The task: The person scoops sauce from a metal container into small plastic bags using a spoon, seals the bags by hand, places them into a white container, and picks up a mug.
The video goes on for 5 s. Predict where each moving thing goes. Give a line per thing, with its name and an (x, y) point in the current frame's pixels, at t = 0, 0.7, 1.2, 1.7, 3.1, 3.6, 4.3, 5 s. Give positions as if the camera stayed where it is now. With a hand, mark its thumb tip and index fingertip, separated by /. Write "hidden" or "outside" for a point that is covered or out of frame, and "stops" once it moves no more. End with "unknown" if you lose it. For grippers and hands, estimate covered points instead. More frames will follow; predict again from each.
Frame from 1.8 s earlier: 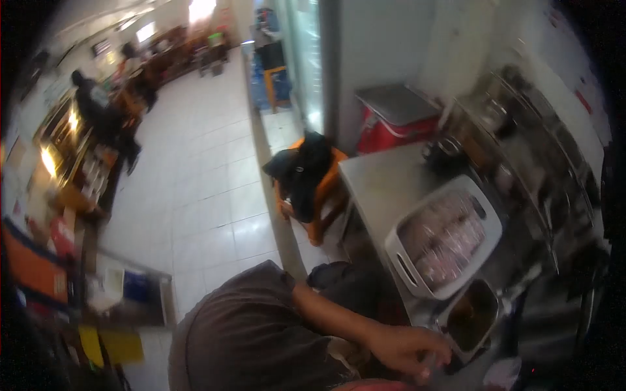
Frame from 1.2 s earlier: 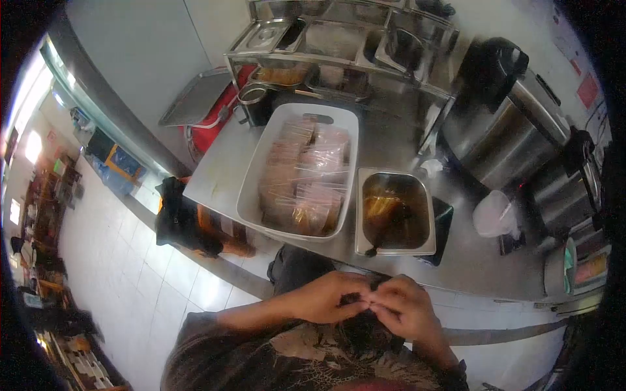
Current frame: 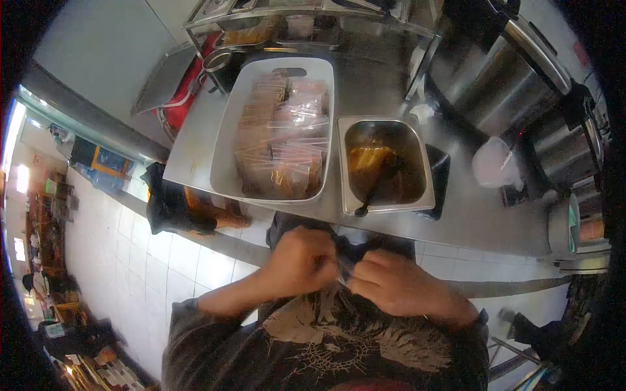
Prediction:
small clear zip bag: (344, 268) (362, 261) (366, 259) (351, 277) (341, 253) (315, 241) (336, 212) (330, 226)
black long-handled spoon: (377, 188) (377, 188) (377, 188) (377, 188) (377, 188) (377, 188) (416, 179) (407, 208)
square steel sauce pan: (384, 164) (384, 164) (384, 164) (384, 164) (384, 164) (384, 164) (386, 162) (392, 174)
black smartphone: (433, 182) (434, 170) (436, 170) (438, 177) stops
left hand: (334, 269)/(327, 265) (343, 268)/(344, 264) (344, 270)/(353, 264) (341, 283)/(356, 275) (334, 268)/(345, 246) (322, 248)/(325, 225) (357, 209)/(355, 204) (353, 225)/(354, 222)
right hand: (363, 291)/(356, 281) (439, 176)/(447, 177) (435, 185)/(448, 171) (367, 284)/(362, 271) (354, 281)/(346, 265) (339, 274)/(342, 259) (402, 205)/(402, 195) (440, 211)/(434, 206)

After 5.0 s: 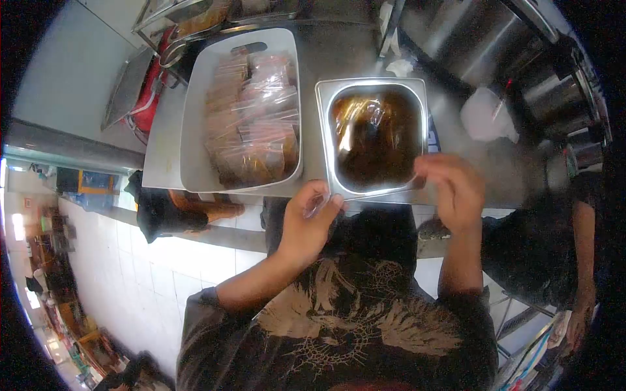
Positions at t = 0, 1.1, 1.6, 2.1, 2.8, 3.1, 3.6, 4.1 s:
small clear zip bag: (315, 204) (318, 205) (294, 192) (345, 102) (355, 89) (345, 84) (338, 82) (338, 86)
black long-handled spoon: (396, 172) (387, 138) (417, 109) (441, 81) (430, 73) (425, 70) (420, 77) (411, 95)
square steel sauce pan: (375, 138) (361, 129) (364, 122) stops
left hand: (340, 199)/(340, 196) (343, 207)/(336, 190) (346, 214)/(316, 173) (389, 126)/(362, 96) (407, 101)/(376, 74) (398, 96)/(370, 79) (381, 92)/(356, 83) (375, 96)/(353, 79)
right hand: (433, 173)/(426, 168) (459, 152)/(451, 142) (486, 130)/(477, 122) (527, 118)/(517, 105) (549, 135)/(536, 102) (553, 150)/(546, 113) (540, 176)/(551, 141) (522, 174)/(522, 135)

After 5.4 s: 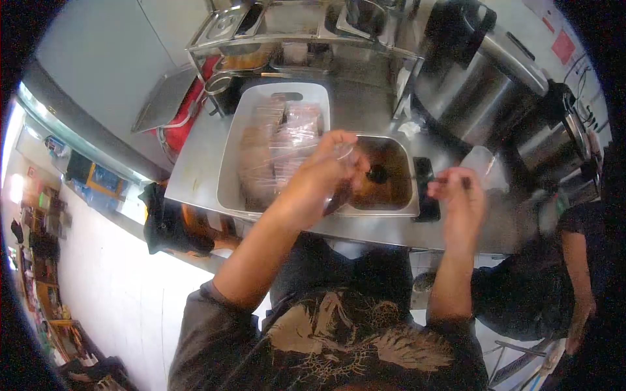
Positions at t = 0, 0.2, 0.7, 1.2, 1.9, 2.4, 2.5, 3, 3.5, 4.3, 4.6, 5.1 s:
small clear zip bag: (340, 176) (362, 196) (362, 207) (355, 215) (346, 233) (321, 203) (256, 187) stops
black long-handled spoon: (406, 178) hidden hidden hidden hidden hidden hidden hidden (356, 189) stops
left hand: (355, 169)/(356, 140) (365, 216)/(368, 151) (339, 229)/(334, 220) (325, 228)/(327, 224) (332, 238)/(330, 233) (281, 202)/(280, 194) (242, 183)/(241, 173) (234, 178)/(234, 170) (277, 235)/(265, 235) (296, 260)/(292, 255) (295, 260)/(294, 257) (311, 266)/(311, 256)
right hand: (455, 178)/(450, 170) (412, 194)/(430, 166) (365, 212)/(364, 211) (350, 212)/(354, 213) (353, 219)/(357, 215) (345, 209)/(338, 204) (330, 205)/(323, 198) (316, 227)/(306, 224) (445, 163)/(447, 152) (476, 160)/(483, 159) (496, 149)/(498, 154) (510, 151)/(504, 153)

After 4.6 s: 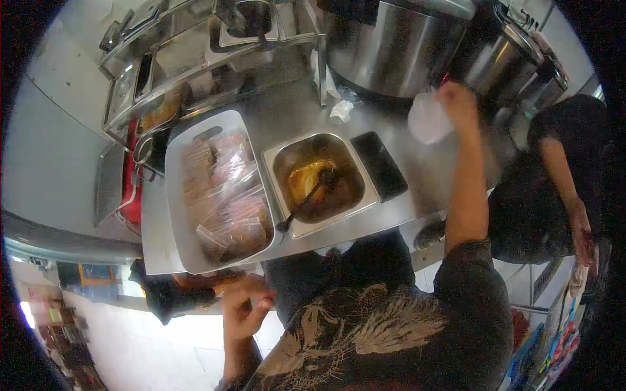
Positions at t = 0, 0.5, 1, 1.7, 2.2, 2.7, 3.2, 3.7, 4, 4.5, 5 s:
small clear zip bag: (437, 98) (441, 100) (298, 276) (299, 271) (305, 285) (307, 302) (272, 310) (270, 304) (268, 300) (266, 301) (263, 303)
left hand: (272, 301)/(271, 296) (288, 301)/(285, 290) (303, 283)/(299, 276) (306, 296)/(306, 290) (314, 303)/(316, 303) (308, 307)/(314, 310) (270, 308)/(272, 309) (265, 306)/(260, 305) (271, 306)/(263, 287) (283, 296)/(275, 280) (276, 308)/(266, 290)
right hand: (440, 94)/(445, 97) (454, 96)/(449, 100) (312, 285)/(301, 276) (308, 288)/(311, 282) (312, 296)/(305, 292) (314, 296)/(314, 291) (277, 317)/(271, 316) (287, 311)/(287, 306) (279, 302)/(274, 298) (290, 307)/(281, 301) (281, 305)/(281, 298)

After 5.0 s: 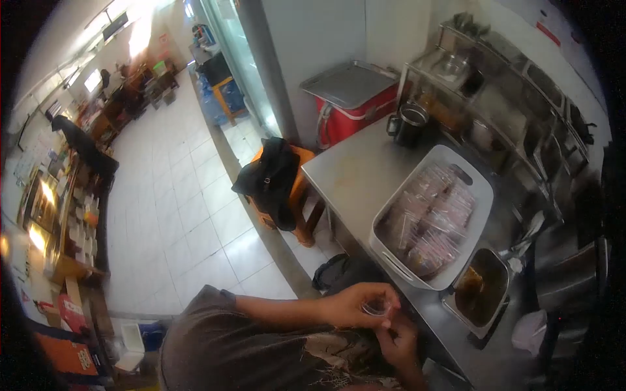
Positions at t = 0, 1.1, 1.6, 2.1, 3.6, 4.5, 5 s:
small clear zip bag: (377, 309) (411, 327) (430, 314) (422, 320) (429, 319) (420, 315) (418, 346)
black long-handled spoon: hidden (496, 305) (470, 313) (466, 326) (461, 324) (483, 321) (491, 320)
square steel sauce pan: (479, 288) (479, 288) (482, 291) (480, 302) (490, 312) (489, 309) (492, 315)
left hand: (387, 325)/(398, 308) (430, 327)/(431, 319) (446, 305)/(445, 304) (436, 316)/(434, 318) (446, 322)/(445, 321) (432, 327)/(432, 314) (416, 376)/(430, 345)
right hand: (381, 324)/(382, 319) (514, 317)/(511, 318) (506, 331)/(506, 327) (497, 344)/(498, 338) (484, 347)/(480, 343) (508, 356)/(508, 350) (513, 353)/(514, 349)

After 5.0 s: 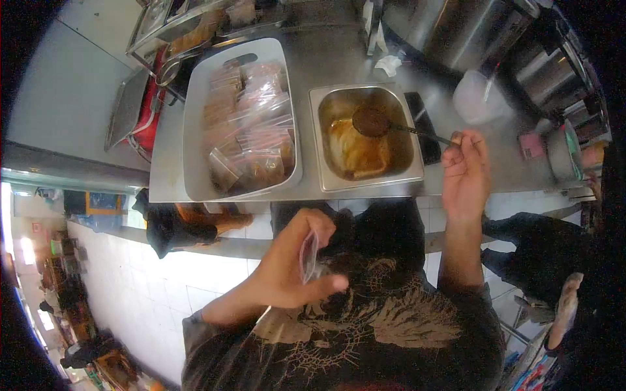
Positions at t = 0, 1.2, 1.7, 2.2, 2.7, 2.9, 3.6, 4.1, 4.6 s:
small clear zip bag: (310, 256) (363, 118) (367, 107) (361, 104) (357, 101) (354, 102) (355, 108) (316, 211) (314, 205)
black long-handled spoon: (411, 130) (452, 91) (443, 87) (440, 89) (436, 106) (430, 116) (433, 114) (417, 111) (382, 157)
left hand: (348, 283)/(325, 241) (406, 137)/(373, 116) (414, 124)/(388, 88) (409, 118)/(384, 85) (405, 112)/(377, 90) (395, 112)/(369, 96) (396, 109)/(376, 96) (364, 228)/(343, 214) (337, 194)/(333, 194)
right hand: (473, 140)/(468, 135) (528, 113)/(523, 107) (544, 122)/(533, 100) (547, 133)/(546, 115) (539, 169)/(538, 144) (528, 187)/(536, 167) (527, 172)/(525, 138) (479, 115)/(478, 107) (434, 149)/(436, 140)

